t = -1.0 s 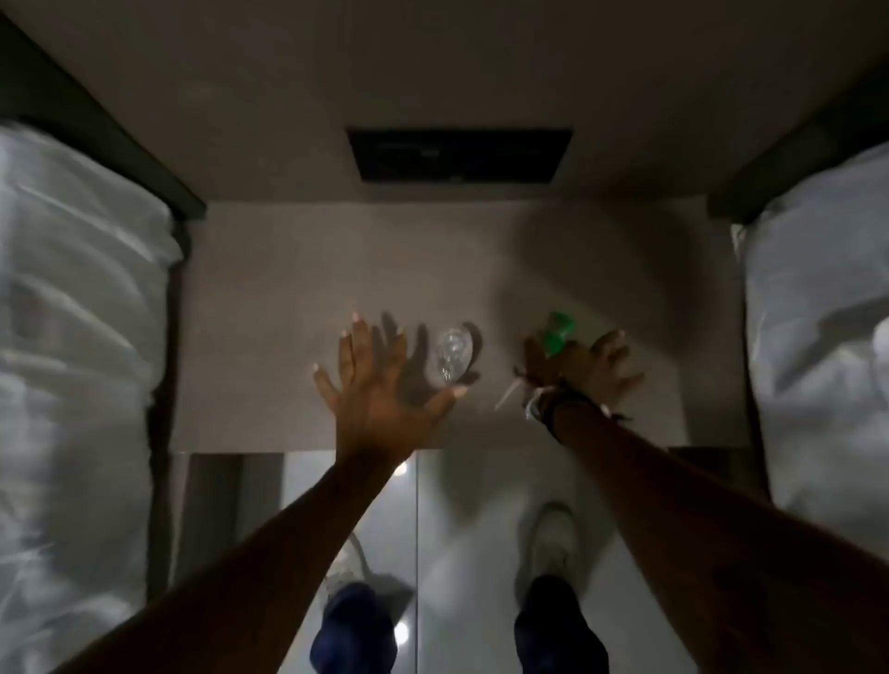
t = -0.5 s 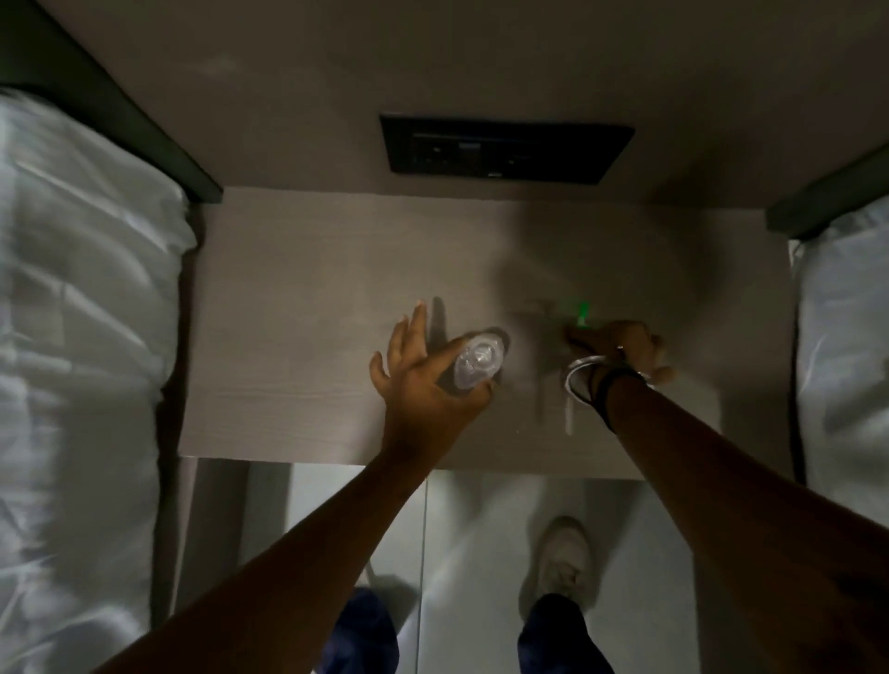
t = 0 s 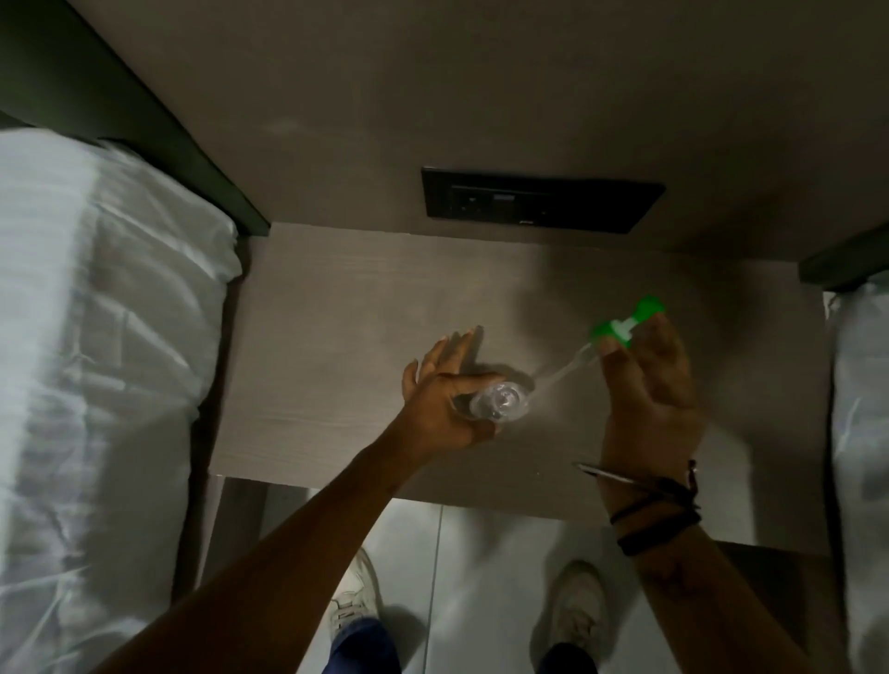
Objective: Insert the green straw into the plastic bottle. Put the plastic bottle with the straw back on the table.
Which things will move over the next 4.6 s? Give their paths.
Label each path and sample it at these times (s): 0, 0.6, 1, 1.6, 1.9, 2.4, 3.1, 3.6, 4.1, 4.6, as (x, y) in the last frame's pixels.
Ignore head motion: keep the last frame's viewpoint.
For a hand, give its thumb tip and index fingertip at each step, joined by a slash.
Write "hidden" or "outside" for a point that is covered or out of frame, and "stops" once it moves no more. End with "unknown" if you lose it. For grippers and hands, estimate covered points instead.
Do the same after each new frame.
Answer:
green pump cap with straw: (620, 331) (568, 347) (512, 395) (507, 397) (512, 391) (512, 401) (506, 390) (514, 391) (515, 399) (514, 401)
right hand: (603, 336)/(617, 313) (549, 366)/(565, 346) (503, 419)/(517, 375) (489, 421)/(499, 365) (481, 424)/(508, 353) (494, 417)/(514, 378) (468, 421)/(507, 374) (491, 413)/(502, 367) (482, 422)/(527, 387) (506, 401)/(533, 418)

